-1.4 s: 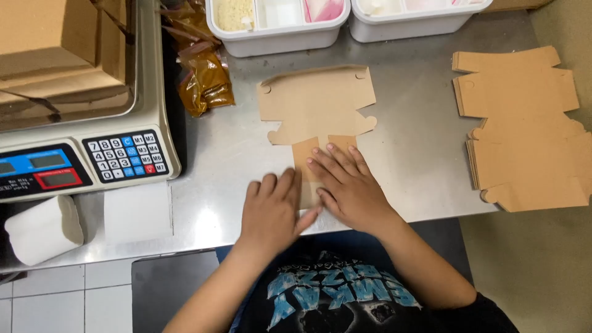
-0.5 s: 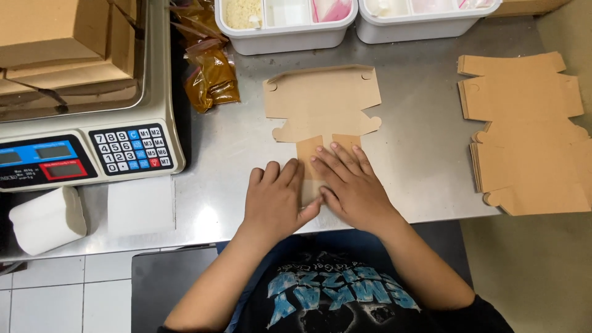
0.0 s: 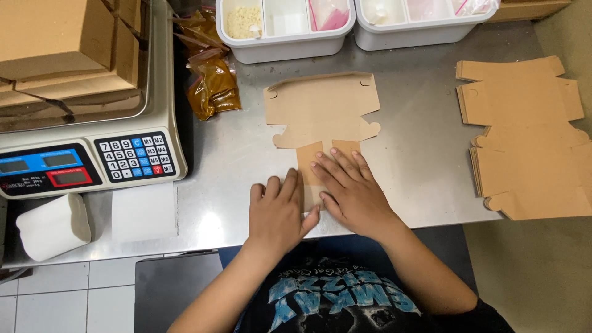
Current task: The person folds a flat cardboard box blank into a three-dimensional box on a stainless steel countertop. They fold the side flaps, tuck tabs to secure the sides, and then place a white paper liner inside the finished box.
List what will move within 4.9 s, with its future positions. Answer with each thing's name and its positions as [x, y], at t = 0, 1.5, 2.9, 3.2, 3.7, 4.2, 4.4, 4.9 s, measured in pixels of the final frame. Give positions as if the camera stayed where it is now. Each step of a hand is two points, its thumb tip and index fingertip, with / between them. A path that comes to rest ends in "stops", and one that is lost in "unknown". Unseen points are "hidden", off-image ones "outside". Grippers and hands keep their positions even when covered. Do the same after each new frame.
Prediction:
left hand: [320, 208]/[298, 175] [310, 224]/[307, 206] [321, 193]/[298, 156] [319, 229]/[302, 188] [326, 237]/[303, 190] [327, 234]/[302, 187] [329, 198]/[298, 156] [329, 224]/[301, 176]

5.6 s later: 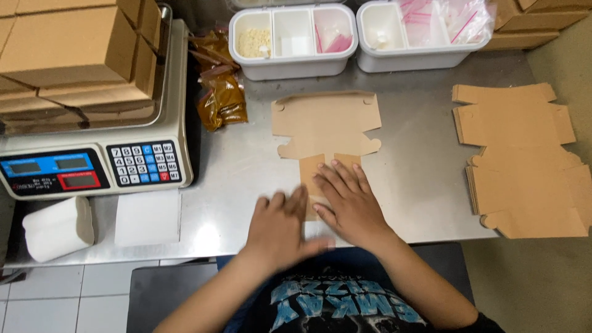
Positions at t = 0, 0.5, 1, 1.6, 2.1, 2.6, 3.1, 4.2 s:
left hand: [335, 242]/[303, 195] [331, 208]/[301, 166] [360, 210]/[356, 159] [364, 198]/[357, 171] [366, 210]/[355, 153] [363, 209]/[352, 153] [362, 203]/[353, 151] [361, 203]/[353, 152]
right hand: [314, 206]/[314, 180] [323, 208]/[316, 181] [357, 211]/[367, 149] [387, 150]/[398, 128] [376, 150]/[374, 134] [366, 163]/[360, 149] [378, 185]/[371, 172] [368, 190]/[370, 192]

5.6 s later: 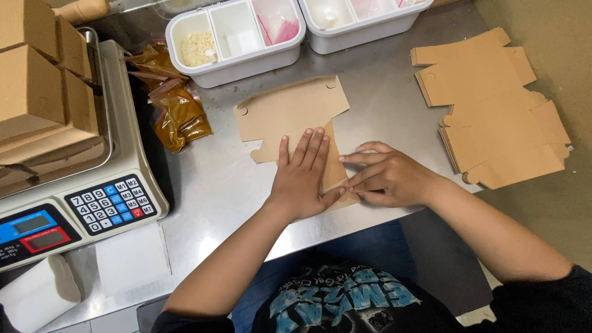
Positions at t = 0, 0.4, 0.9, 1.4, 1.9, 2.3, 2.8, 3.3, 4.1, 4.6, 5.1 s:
left hand: [347, 190]/[326, 140] [345, 191]/[325, 141] [344, 191]/[326, 141] [346, 191]/[326, 142] [346, 190]/[326, 141] [345, 190]/[326, 140] [346, 190]/[326, 141] [347, 190]/[327, 141] [283, 198]/[268, 156] [290, 201]/[276, 161] [296, 214]/[281, 181]
right hand: [354, 194]/[358, 196] [339, 143]/[340, 142] [341, 140]/[342, 139] [341, 139]/[340, 139] [341, 149]/[344, 150] [361, 203]/[361, 207] [343, 137]/[346, 141] [340, 148]/[343, 148] [305, 161]/[286, 130] [290, 204]/[276, 153] [294, 201]/[280, 154]

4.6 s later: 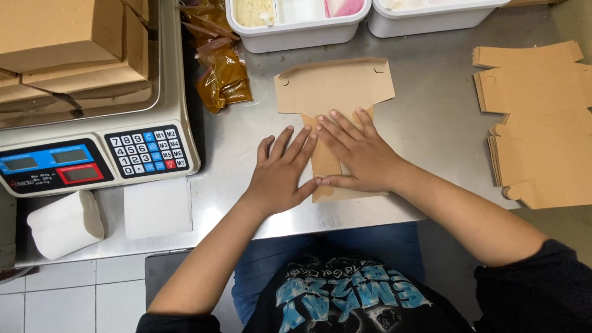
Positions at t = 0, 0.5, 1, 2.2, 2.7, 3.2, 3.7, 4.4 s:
left hand: [321, 180]/[314, 137] [324, 194]/[314, 159] [324, 216]/[317, 184] [323, 235]/[318, 200] [322, 243]/[321, 198] [313, 254]/[310, 207] [323, 216]/[313, 179] [319, 180]/[305, 157]

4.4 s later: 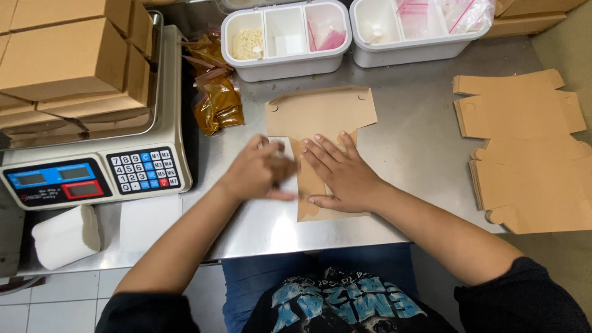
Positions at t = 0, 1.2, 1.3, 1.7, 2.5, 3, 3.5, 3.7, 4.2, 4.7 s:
brown cardboard box blank: [326, 150] [325, 150] [325, 151] [327, 152] [356, 143] [365, 141] [366, 141] [365, 141] [366, 139] [368, 136]
left hand: [299, 200]/[288, 177] [312, 180]/[299, 134] [318, 211]/[304, 150] [296, 206]/[299, 172] [295, 171]/[287, 154] [310, 149]/[309, 151] [313, 151]/[305, 154] [313, 151]/[305, 154] [315, 151]/[302, 144] [316, 153]/[308, 143]
right hand: [308, 200]/[304, 152] [309, 198]/[303, 150] [328, 161]/[317, 130] [359, 170]/[335, 149] [336, 155]/[340, 152] [338, 149]/[333, 147] [336, 148]/[331, 151] [335, 147]/[328, 150] [332, 146]/[322, 146] [332, 150]/[321, 146]

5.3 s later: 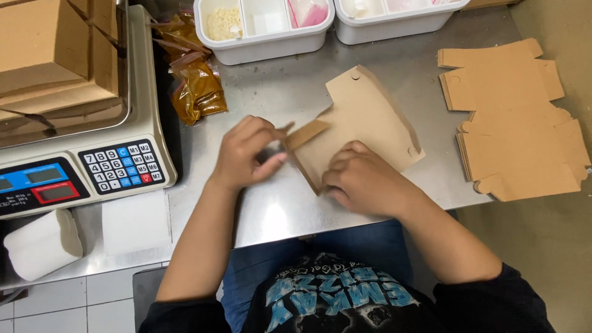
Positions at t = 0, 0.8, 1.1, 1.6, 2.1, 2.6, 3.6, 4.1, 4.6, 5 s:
brown cardboard box blank: [353, 132] [314, 133] [302, 124] [287, 111] [289, 110] [289, 110] [290, 110] [298, 117] [317, 126] [332, 132]
left hand: [290, 156]/[284, 140] [305, 171]/[331, 152] [328, 152]/[326, 146] [329, 118]/[326, 117] [335, 117]/[334, 120] [336, 118]/[335, 121] [342, 122]/[339, 122] [345, 150]/[344, 149] [315, 181]/[311, 181] [280, 156]/[288, 156]
right hand: [328, 194]/[330, 189] [385, 164]/[379, 168] [385, 116]/[366, 106] [357, 123]/[355, 122] [353, 118]/[355, 120] [354, 116]/[356, 118] [357, 120]/[359, 107] [351, 141]/[352, 140] [400, 131]/[356, 118] [367, 159]/[354, 161]

